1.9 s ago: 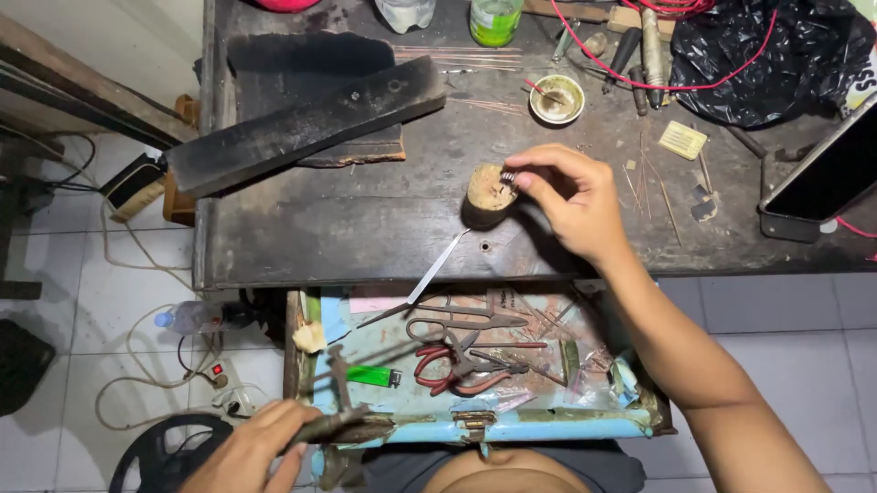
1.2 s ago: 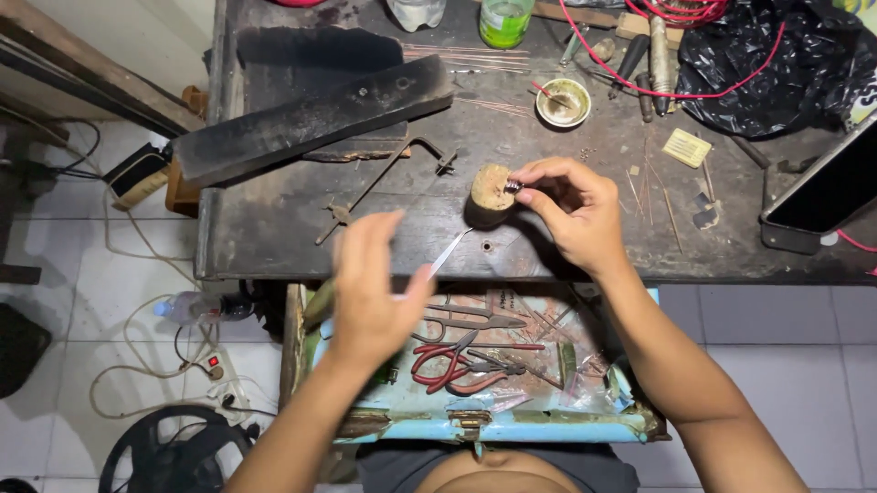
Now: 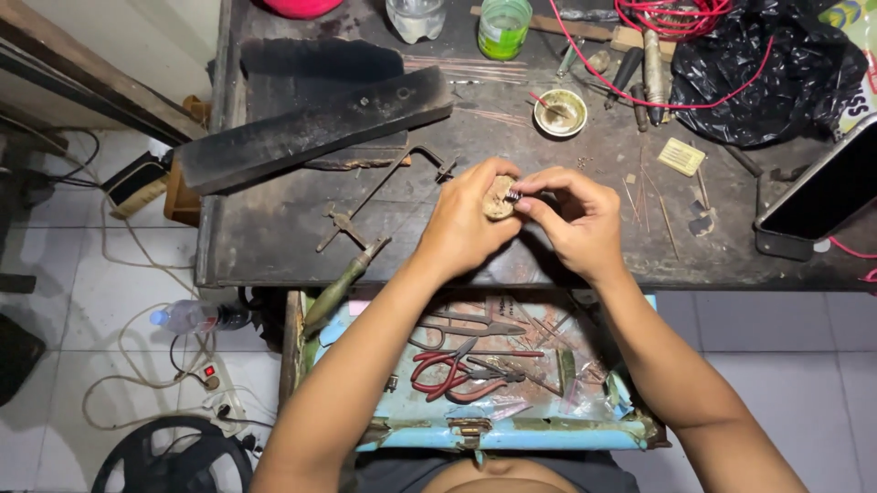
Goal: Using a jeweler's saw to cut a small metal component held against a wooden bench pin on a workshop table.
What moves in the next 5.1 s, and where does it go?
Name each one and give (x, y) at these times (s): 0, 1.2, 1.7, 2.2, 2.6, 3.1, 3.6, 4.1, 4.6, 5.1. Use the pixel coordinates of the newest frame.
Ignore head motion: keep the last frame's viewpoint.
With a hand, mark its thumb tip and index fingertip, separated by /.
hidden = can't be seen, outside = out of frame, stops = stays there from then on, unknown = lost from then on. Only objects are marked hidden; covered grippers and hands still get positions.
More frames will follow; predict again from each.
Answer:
jeweler's saw: (356, 211) (342, 200) (357, 204) (354, 193) (365, 203) (526, 269) (529, 243) (534, 247) stops
left hand: (512, 220)/(519, 175) (348, 255)/(341, 248) (359, 267)/(357, 259) (361, 266)/(361, 257) (376, 289)/(374, 272) (466, 323)/(474, 278) (479, 298)/(491, 256) stops

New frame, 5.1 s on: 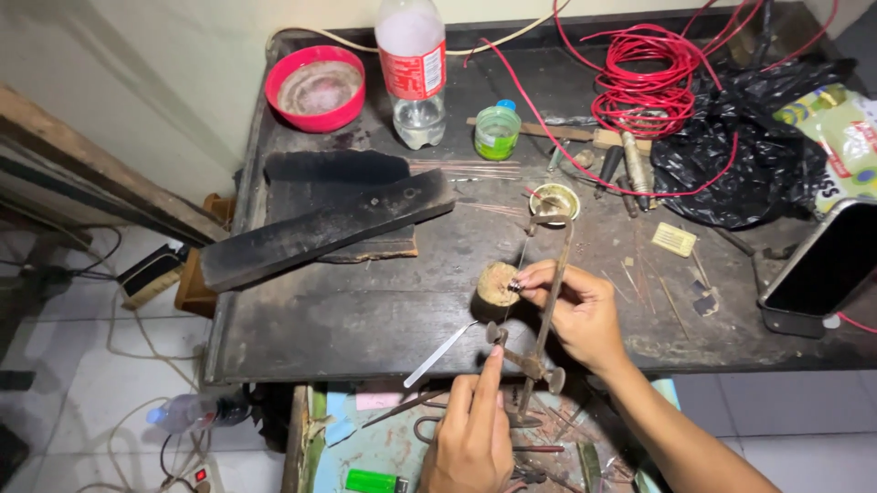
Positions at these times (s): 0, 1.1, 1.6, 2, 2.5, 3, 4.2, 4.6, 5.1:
jeweler's saw: (543, 336) (565, 325) (561, 326) (558, 327) (558, 329) (555, 334) (558, 357) (560, 349) (559, 358)
left hand: (494, 398)/(498, 350) (499, 398)/(509, 344) (501, 404)/(505, 346) (498, 401)/(504, 346) (499, 406)/(505, 350) (501, 403)/(502, 352) (487, 421)/(501, 371) stops

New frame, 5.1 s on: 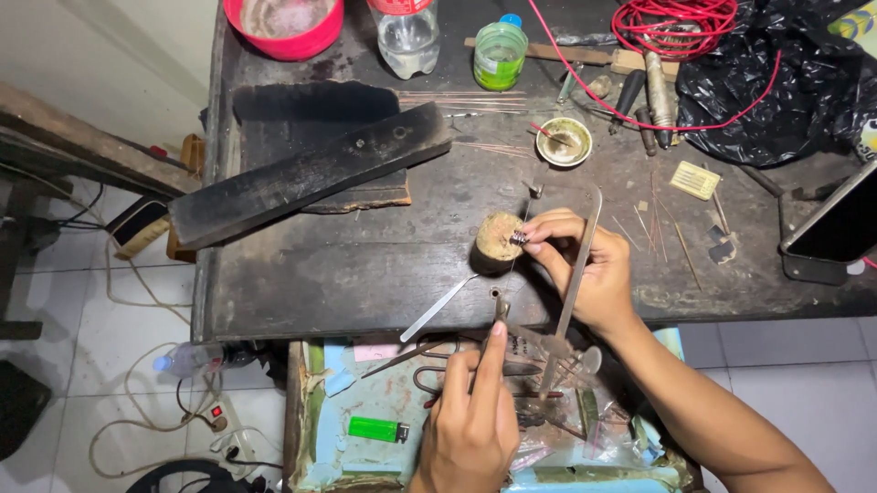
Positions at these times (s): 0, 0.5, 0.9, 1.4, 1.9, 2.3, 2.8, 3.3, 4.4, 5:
left hand: (485, 378)/(501, 329) (484, 374)/(501, 327) (484, 374)/(501, 326) (468, 381)/(492, 336) (462, 393)/(492, 347) (465, 394)/(489, 346) (475, 374)/(496, 333) (466, 390)/(492, 349) (478, 370)/(495, 330) (466, 380)/(493, 339)

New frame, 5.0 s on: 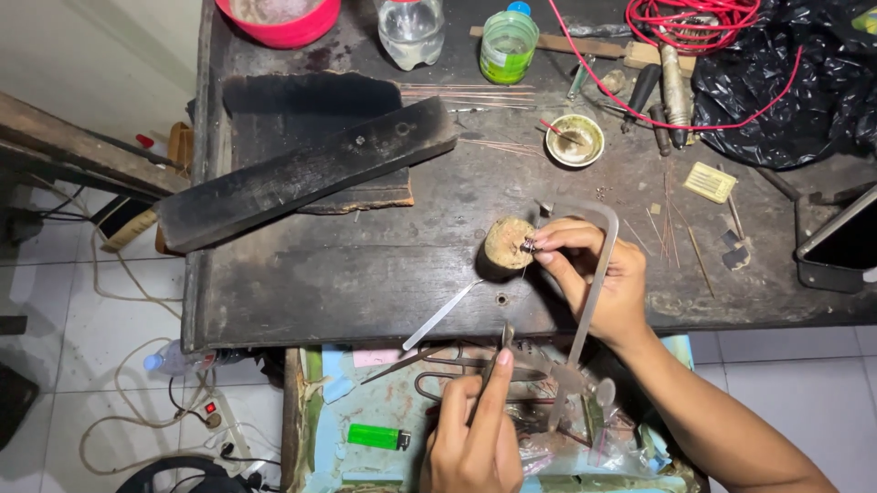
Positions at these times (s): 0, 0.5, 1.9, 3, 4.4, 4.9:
jeweler's saw: (578, 345) (578, 341) (438, 310) (320, 275) stops
small ornate metal component: (529, 245) (531, 244) (532, 246) (618, 320) (596, 345) (562, 360)
small olive-green block: (592, 419) (592, 419) (592, 419) hidden hidden (523, 343)
left hand: (478, 399)/(508, 356) (484, 393)/(508, 350) (474, 410)/(474, 358) (599, 468)/(576, 431) (588, 443)/(591, 431) (477, 372)/(514, 332)
right hand: (539, 250)/(541, 249) (540, 250)/(545, 250) (541, 251)/(548, 253) (602, 337)/(684, 323) (592, 362)/(608, 342) (566, 369)/(576, 363)

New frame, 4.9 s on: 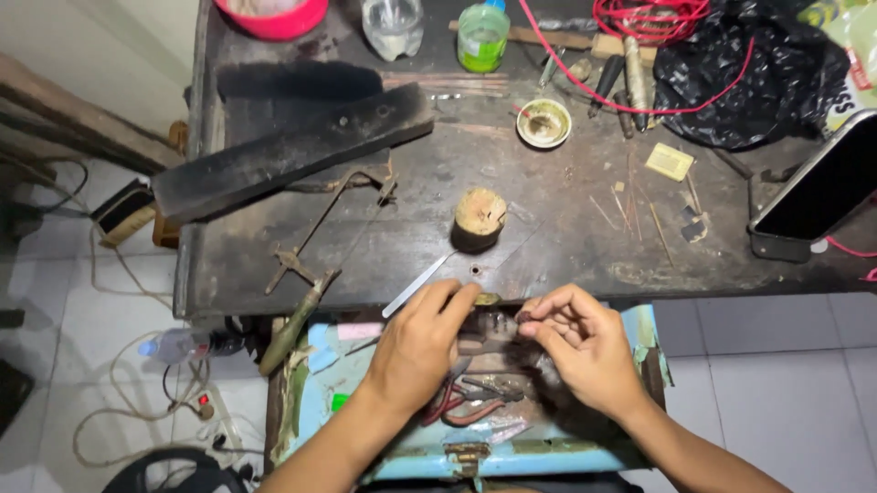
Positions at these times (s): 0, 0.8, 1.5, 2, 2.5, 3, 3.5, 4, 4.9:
small ornate metal component: (523, 318) (506, 320) (495, 313) (492, 314) (493, 323) (495, 324) (492, 316) (489, 309) (523, 231)
small olive-green block: (485, 299) hidden hidden hidden hidden hidden hidden hidden (497, 339)
left hand: (444, 328)/(476, 288) (494, 322)/(491, 313) (492, 314)/(481, 309) (505, 326)/(476, 294) (506, 341)/(472, 314) (502, 347)/(474, 315) (498, 324)/(474, 307) (490, 313)/(473, 295) (317, 314)/(308, 293)
right hand: (527, 326)/(537, 320) (521, 324)/(510, 311) (512, 313)/(498, 306) (513, 314)/(504, 311) (511, 321)/(499, 316) (515, 324)/(501, 315) (511, 311)/(498, 310) (503, 313)/(496, 306) (527, 237)/(537, 235)

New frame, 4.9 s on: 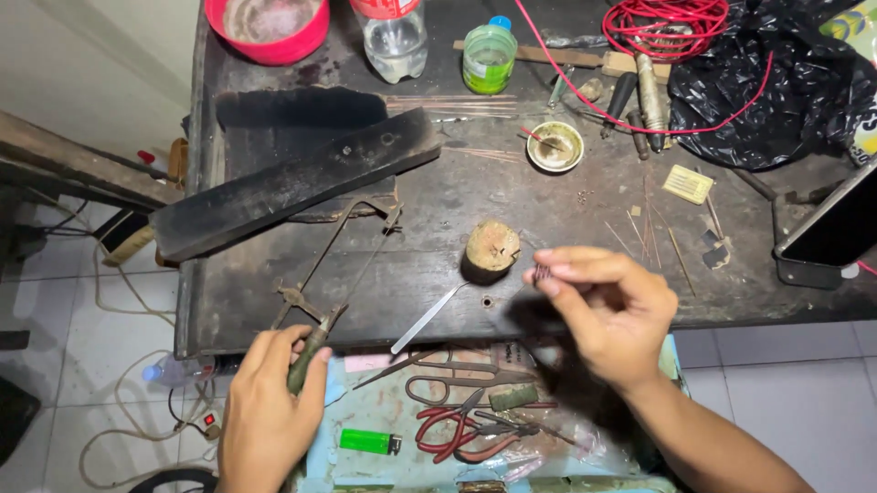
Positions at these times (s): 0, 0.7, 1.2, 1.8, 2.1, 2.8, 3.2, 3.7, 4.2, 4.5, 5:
jeweler's saw: (308, 278) (514, 333) (542, 309) (550, 308) (551, 308) (555, 298) (552, 297) (549, 317) (548, 331) (552, 327) (552, 324)
small ornate metal component: (540, 275) (504, 246) stops
left hand: (322, 356)/(312, 332) (479, 379)/(474, 334) (480, 358)/(485, 312) (483, 359)/(485, 315) (487, 356)/(484, 316) (495, 349)/(490, 303) (496, 350)/(490, 302) (485, 370)/(487, 323) (468, 386)/(482, 341) (469, 379)/(483, 334) (474, 374)/(484, 331)
right hand: (544, 281)/(555, 280) (521, 244)/(518, 253) (518, 254)/(517, 250) stops

